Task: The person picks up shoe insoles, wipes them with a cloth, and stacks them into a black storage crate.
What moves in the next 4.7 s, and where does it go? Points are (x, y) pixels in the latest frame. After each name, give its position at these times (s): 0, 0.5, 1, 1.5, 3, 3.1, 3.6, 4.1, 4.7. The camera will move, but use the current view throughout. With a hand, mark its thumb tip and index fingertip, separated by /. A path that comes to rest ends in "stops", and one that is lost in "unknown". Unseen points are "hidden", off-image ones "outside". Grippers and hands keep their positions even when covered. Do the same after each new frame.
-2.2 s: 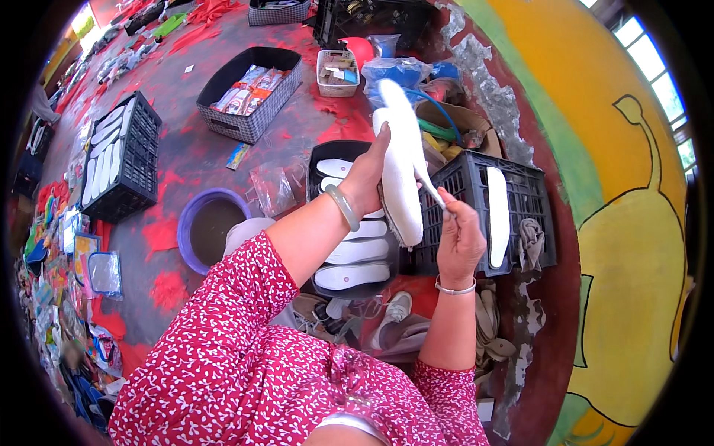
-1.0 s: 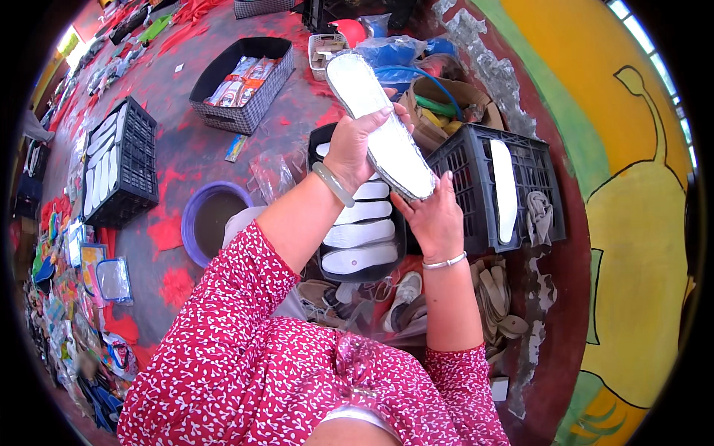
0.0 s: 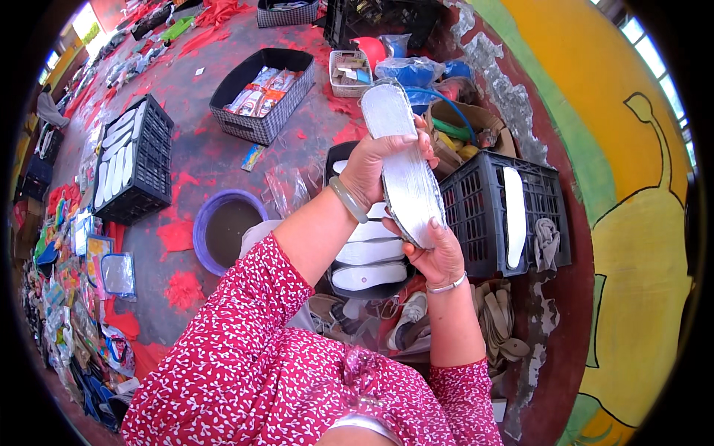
thick stack of white insoles: (403, 165) (415, 168) (427, 172) (422, 172) (398, 165) (399, 165) (404, 163) (414, 166) (414, 156)
left hand: (413, 139)/(422, 122) (393, 110)/(393, 84) (405, 120)/(405, 98) (390, 124)/(388, 109) (405, 124)/(409, 118) (405, 125)/(409, 117) (408, 129)/(411, 115) (420, 146)/(421, 124) (430, 162)/(440, 130)
right hand: (436, 215)/(410, 199) (464, 215)/(446, 197) (473, 210)/(455, 197) (450, 210)/(457, 191) (434, 210)/(408, 211) (435, 210)/(406, 212) (431, 210)/(418, 199) (444, 206)/(424, 207) (445, 208)/(418, 206)

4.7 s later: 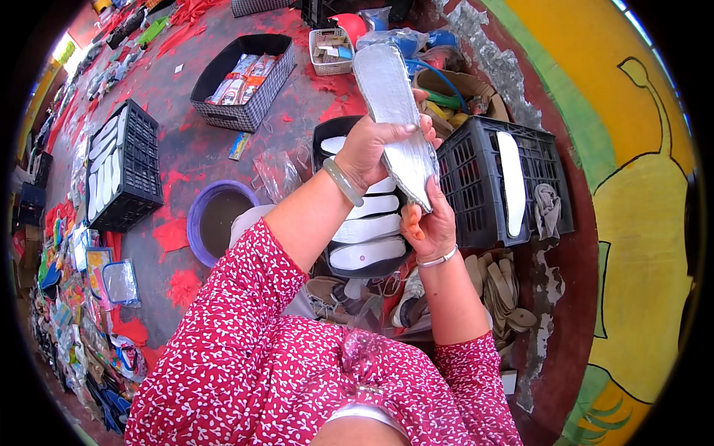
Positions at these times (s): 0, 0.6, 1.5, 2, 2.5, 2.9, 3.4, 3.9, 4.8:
thick stack of white insoles: (398, 125) (380, 136) (406, 134) (395, 139) (401, 141) (398, 130) (417, 134) (386, 134) (418, 128)
left hand: (415, 129)/(424, 95) (384, 124)/(382, 109) (383, 90)/(392, 78) (387, 92)/(387, 89) (391, 94)/(396, 90) (420, 133)/(416, 102) (424, 145)/(428, 111) (387, 98)/(393, 92) (428, 133)/(434, 115)
right hand: (437, 177)/(408, 177) (412, 192)/(433, 149) (448, 175)/(431, 163) (445, 176)/(423, 167) (429, 178)/(420, 167) (436, 174)/(419, 164) (427, 179)/(425, 170) (439, 176)/(413, 176) (452, 171)/(437, 168)

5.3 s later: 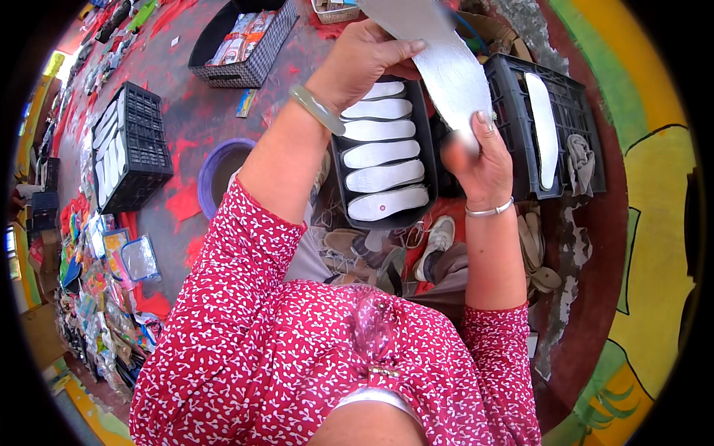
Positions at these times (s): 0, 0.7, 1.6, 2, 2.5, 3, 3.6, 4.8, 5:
thick stack of white insoles: (441, 56) (410, 86) (426, 83) (403, 99) (460, 132) (458, 59) (371, 147) stops
left hand: (420, 46)/(425, 33) (408, 81)/(416, 69) (424, 82)/(427, 67) (409, 69)/(427, 64) (460, 94)/(493, 98) (418, 60)/(427, 81) (333, 22)/(349, 25) (340, 32)/(361, 36) (340, 32)/(361, 36)
right hand: (482, 112)/(462, 108) (455, 113)/(471, 90) (454, 98)/(474, 67) (469, 116)/(477, 83) (504, 102)/(515, 65) (457, 103)/(490, 57) (392, 156)/(386, 137) (383, 152)/(384, 147) (376, 154)/(379, 147)

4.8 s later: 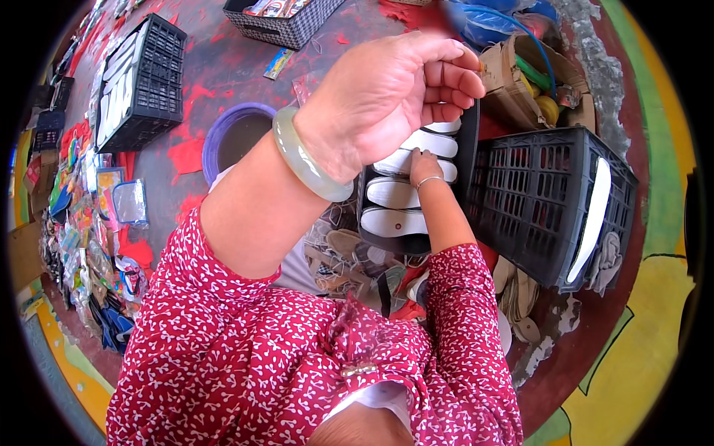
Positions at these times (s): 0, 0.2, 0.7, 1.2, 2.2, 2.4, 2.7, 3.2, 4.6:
thick stack of white insoles: (406, 166) (405, 166) (408, 164) (417, 164) (421, 174) stops
white insoles with purple sticker: (592, 220) (592, 220) (592, 220) (592, 220) (592, 220) (592, 220) (592, 220) (594, 199) (527, 121)
left hand: (450, 43)/(473, 61) (450, 43)/(474, 61) (431, 42)/(461, 63) (451, 57)/(471, 72) (471, 67)/(487, 85) (474, 72)/(488, 89) (493, 72)/(501, 89) (495, 90)/(497, 106) (559, 98)/(577, 108)
right hand: (416, 162)/(417, 155) (408, 162)/(413, 154) (394, 168)/(410, 160) (415, 166)/(427, 165) (450, 176)/(456, 176) (442, 177)/(450, 172) (447, 161)/(448, 159) (577, 235)/(587, 238) (556, 188)/(535, 163)

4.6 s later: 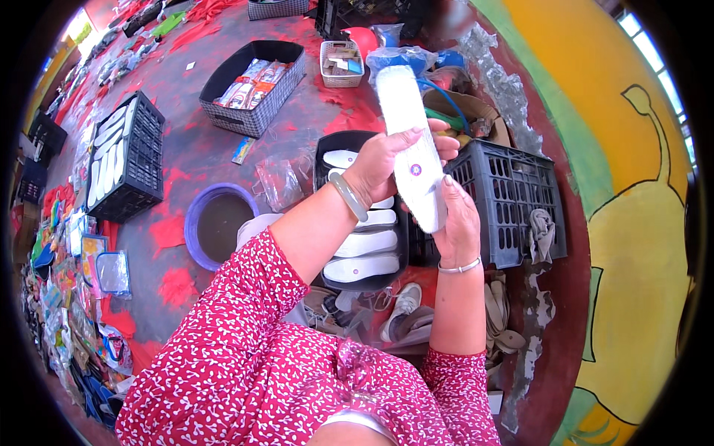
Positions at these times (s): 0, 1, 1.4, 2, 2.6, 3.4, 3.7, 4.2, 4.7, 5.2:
white insoles with purple sticker: (412, 148) (386, 143) (368, 135) (385, 156) (388, 154) (438, 166) (444, 174) (412, 148) (365, 184) (361, 200)
left hand: (419, 126)/(442, 127) (379, 108)/(394, 102) (370, 116)/(382, 115) (349, 84)/(373, 86) (355, 87)/(376, 92) (418, 153)/(415, 106) (416, 171)/(430, 157) (409, 147)/(419, 146) (303, 91)/(313, 82) (310, 104)/(325, 96)
right hand: (443, 180)/(427, 173) (414, 191)/(402, 187) (397, 205)/(394, 172) (421, 206)/(409, 206) (420, 199)/(409, 197) (466, 188)/(456, 195) (468, 177)/(445, 184) (414, 194)/(445, 159) (390, 207)/(393, 188) (376, 205)/(373, 197)

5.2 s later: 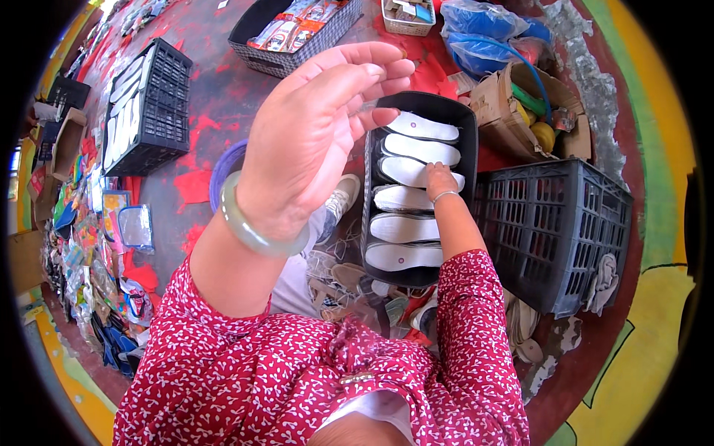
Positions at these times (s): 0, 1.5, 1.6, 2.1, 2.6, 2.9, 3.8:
left hand: (365, 66)/(394, 51) (425, 106)/(442, 107) (440, 104)/(448, 121) (476, 129)/(473, 124) (454, 174)/(461, 162) (375, 149)/(375, 141) (360, 79)/(345, 87)
right hand: (434, 181)/(431, 171) (406, 181)/(413, 173) (414, 188)/(418, 174) (482, 372)/(482, 353) (388, 373)/(388, 366) (376, 382)/(376, 382) (401, 382)/(400, 388)

